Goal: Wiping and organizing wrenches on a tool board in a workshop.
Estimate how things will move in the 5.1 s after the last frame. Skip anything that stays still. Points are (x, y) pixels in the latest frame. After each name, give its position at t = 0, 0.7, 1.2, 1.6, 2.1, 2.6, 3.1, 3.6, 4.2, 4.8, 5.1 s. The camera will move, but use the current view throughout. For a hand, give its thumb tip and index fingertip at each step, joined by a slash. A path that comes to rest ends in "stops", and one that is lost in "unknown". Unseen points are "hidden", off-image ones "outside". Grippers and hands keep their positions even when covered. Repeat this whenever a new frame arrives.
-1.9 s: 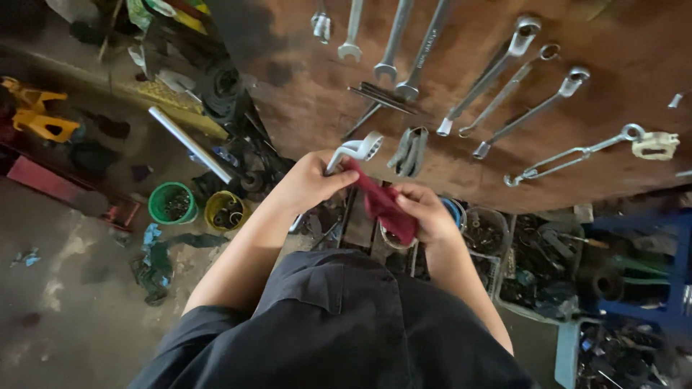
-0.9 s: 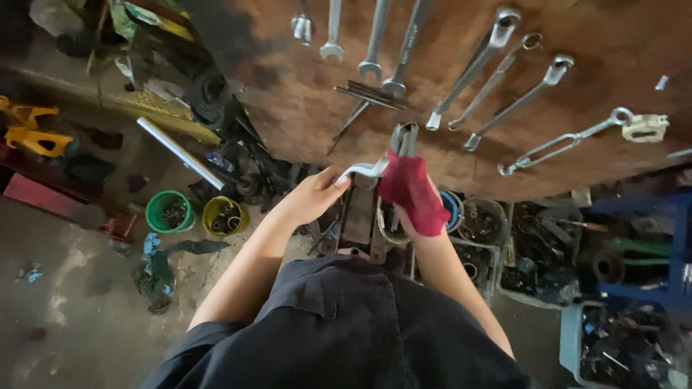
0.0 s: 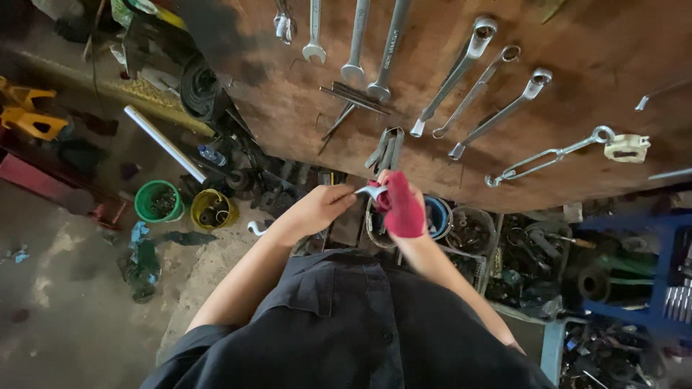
large shiny offset ring wrench: (315, 211) (299, 214) (299, 214) (304, 217) (293, 208) (309, 208) (299, 204) (312, 206) (336, 206) (335, 211) (336, 215)
red cloth: (401, 205) (405, 202) (402, 205) (389, 214) (378, 218) (390, 201) (419, 184) (391, 196) (387, 189) (365, 190) (367, 195)
left hand: (356, 197)/(350, 197) (345, 202)/(341, 206) (350, 200)/(341, 205) (349, 203)/(339, 215) (351, 207)/(351, 203) (355, 194)/(350, 196) (333, 183)/(328, 203) (344, 184)/(343, 199) (351, 196)/(356, 203) (344, 195)/(336, 213) (353, 206)/(344, 222)
right hand: (400, 177)/(380, 194) (387, 198)/(379, 184) (387, 190)/(377, 192) (379, 197)/(376, 197) (378, 195)/(382, 199) (399, 168)/(389, 175) (429, 177)/(419, 176) (389, 178)/(383, 166) (395, 179)/(399, 170) (383, 177)/(373, 175) (390, 168)/(372, 173)

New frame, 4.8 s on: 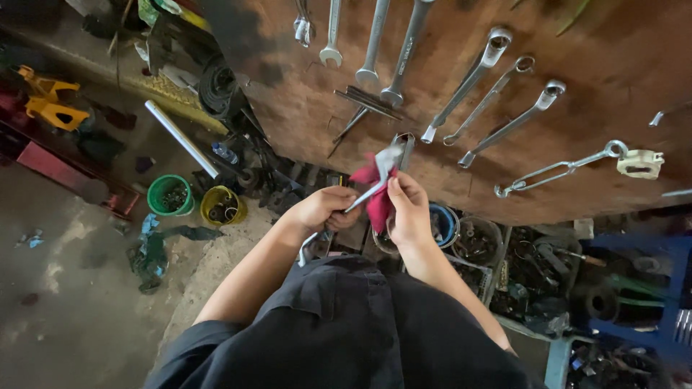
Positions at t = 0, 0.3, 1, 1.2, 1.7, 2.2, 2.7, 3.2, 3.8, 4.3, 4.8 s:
large shiny offset ring wrench: (345, 211) (345, 215) (351, 218) (348, 219) (351, 213) (365, 198) (367, 192) (378, 184) (395, 177) (435, 150) (433, 146)
red cloth: (375, 192) (377, 197) (390, 213) (388, 208) (386, 200) (405, 179) (405, 178) (393, 180) (393, 181) (405, 163) (401, 168)
left hand: (354, 196)/(346, 213) (363, 207)/(353, 222) (359, 211)/(350, 224) (360, 209)/(350, 224) (360, 206)/(356, 218) (360, 198)/(362, 218) (362, 196)/(355, 207) (365, 188)/(367, 205) (373, 189)/(376, 201) (369, 192)/(371, 207) (375, 195)/(377, 214)
right hand: (394, 180)/(384, 178) (401, 172)/(383, 176) (415, 204)/(395, 197) (406, 204)/(395, 201) (400, 185)/(385, 180) (428, 169)/(413, 161) (421, 166)/(406, 157) (416, 170)/(398, 160) (408, 175)/(394, 168) (418, 161)/(404, 155) (417, 161)/(399, 155)

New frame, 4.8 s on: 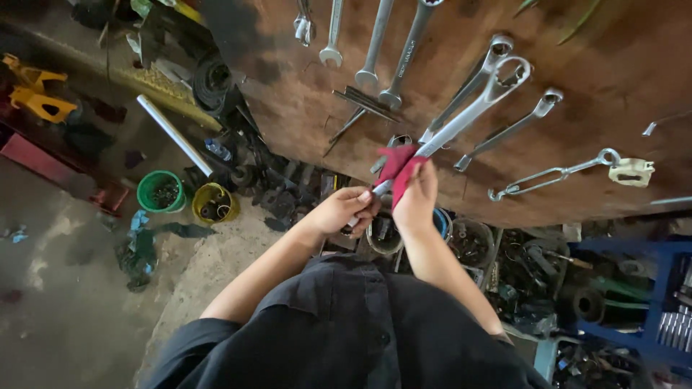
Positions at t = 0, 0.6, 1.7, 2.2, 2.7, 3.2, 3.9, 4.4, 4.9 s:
large shiny offset ring wrench: (430, 148) (397, 156) (351, 162) (262, 168) (257, 145) (288, 144) (272, 161) (218, 162) (192, 172)
red cloth: (398, 170) (371, 178) (312, 190) (292, 195) (328, 201) (363, 218) (359, 209) (338, 207) (322, 221)
left hand: (371, 195)/(373, 215) (352, 208)/(353, 225) (303, 207)/(306, 225) (264, 151)/(277, 130) (197, 85)/(220, 108) (230, 89)/(251, 110) (205, 118)/(219, 134) (144, 129)/(163, 144) (118, 134)/(137, 152)
right hand: (414, 163)/(397, 156) (388, 171)/(370, 166) (321, 193)/(307, 179) (295, 201)/(301, 193) (346, 213)/(329, 194) (371, 213)/(364, 207) (374, 200)/(350, 192) (349, 199)/(337, 190) (324, 201)/(310, 197)

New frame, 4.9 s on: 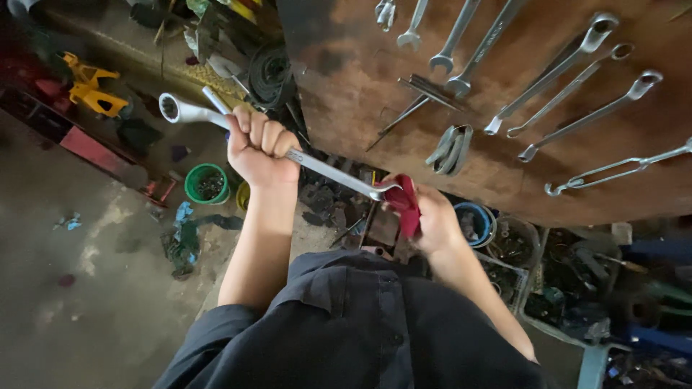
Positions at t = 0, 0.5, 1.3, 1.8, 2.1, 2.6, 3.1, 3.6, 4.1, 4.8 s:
large shiny offset ring wrench: (287, 152) (260, 180) (341, 159) (525, 181) (619, 205) (644, 186) (621, 183) (603, 169) (603, 168) (576, 116)
red cloth: (404, 203) (371, 209) (430, 213) (461, 221) (484, 248) (540, 227) (571, 200) (560, 180) (559, 182) (539, 140)
smaller dull offset ring wrench: (566, 92) (566, 92) (566, 92) (566, 92) (566, 92) (566, 92) (566, 92) (569, 80) (554, 106) (497, 169)
left hand: (224, 114)/(241, 131) (220, 189)/(241, 206) (290, 108)/(304, 125) (469, 181)/(464, 192) (570, 201)/(548, 216) (615, 173)/(600, 187) (627, 168)/(619, 182) (581, 89)/(566, 66) (567, 96)/(561, 90) (509, 169)/(509, 162)
right hand: (408, 183)/(391, 179) (372, 208)/(361, 206) (441, 216)/(427, 213) (464, 228)/(464, 228) (485, 235)/(474, 225) (562, 220)/(538, 213) (557, 199)/(561, 186) (567, 191)/(567, 181) (569, 192)/(567, 183) (543, 143)/(538, 144)

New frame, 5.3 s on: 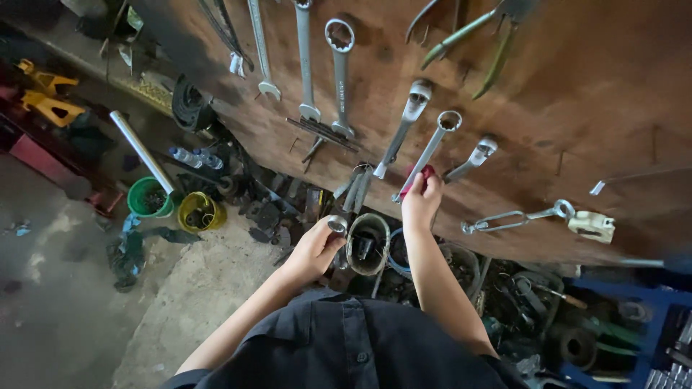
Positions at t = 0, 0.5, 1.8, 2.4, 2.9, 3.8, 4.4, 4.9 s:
red cloth: (422, 178) (403, 219) (237, 244) (232, 255) (225, 270) (236, 264) (306, 234) (332, 224)
smaller dull offset ring wrench: (339, 243) (338, 246) (181, 248) (150, 242) (149, 237) (163, 229) (220, 224) (259, 223)
left hand: (344, 240)/(344, 228) (345, 244)/(350, 236) (205, 251)/(213, 238) (180, 252)/(190, 243) (185, 252)/(200, 244) (196, 245)/(210, 235) (253, 230)/(261, 216) (281, 228)/(292, 219)
right hand: (418, 174)/(421, 170) (431, 228)/(413, 207) (233, 243)/(230, 229) (234, 264)/(228, 249) (233, 270)/(236, 259) (246, 274)/(242, 251) (313, 233)/(302, 212) (333, 219)/(320, 209)

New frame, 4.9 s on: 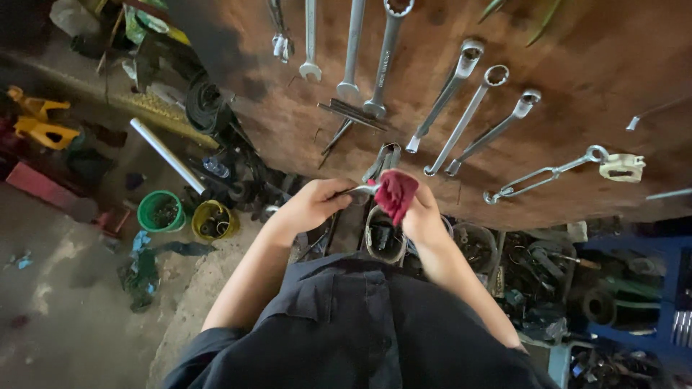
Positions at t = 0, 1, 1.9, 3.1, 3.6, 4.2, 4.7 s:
red cloth: (395, 194) (364, 205) (276, 225) (369, 210) (358, 198) (309, 227) (316, 197)
smaller dull offset ring wrench: (323, 201) (303, 218) (244, 242) (354, 223) (359, 198) (333, 197) (302, 222)
left hand: (348, 202)/(357, 193) (319, 217)/(330, 207) (265, 224)/(275, 226) (348, 241)/(360, 245) (345, 221)/(351, 229) (314, 229)/(325, 225) (275, 251)/(278, 278)
right hand: (395, 190)/(382, 181) (363, 197)/(355, 189) (288, 216)/(287, 212) (367, 192)/(366, 188) (356, 189)/(361, 175) (311, 225)/(306, 206) (325, 169)/(311, 186)

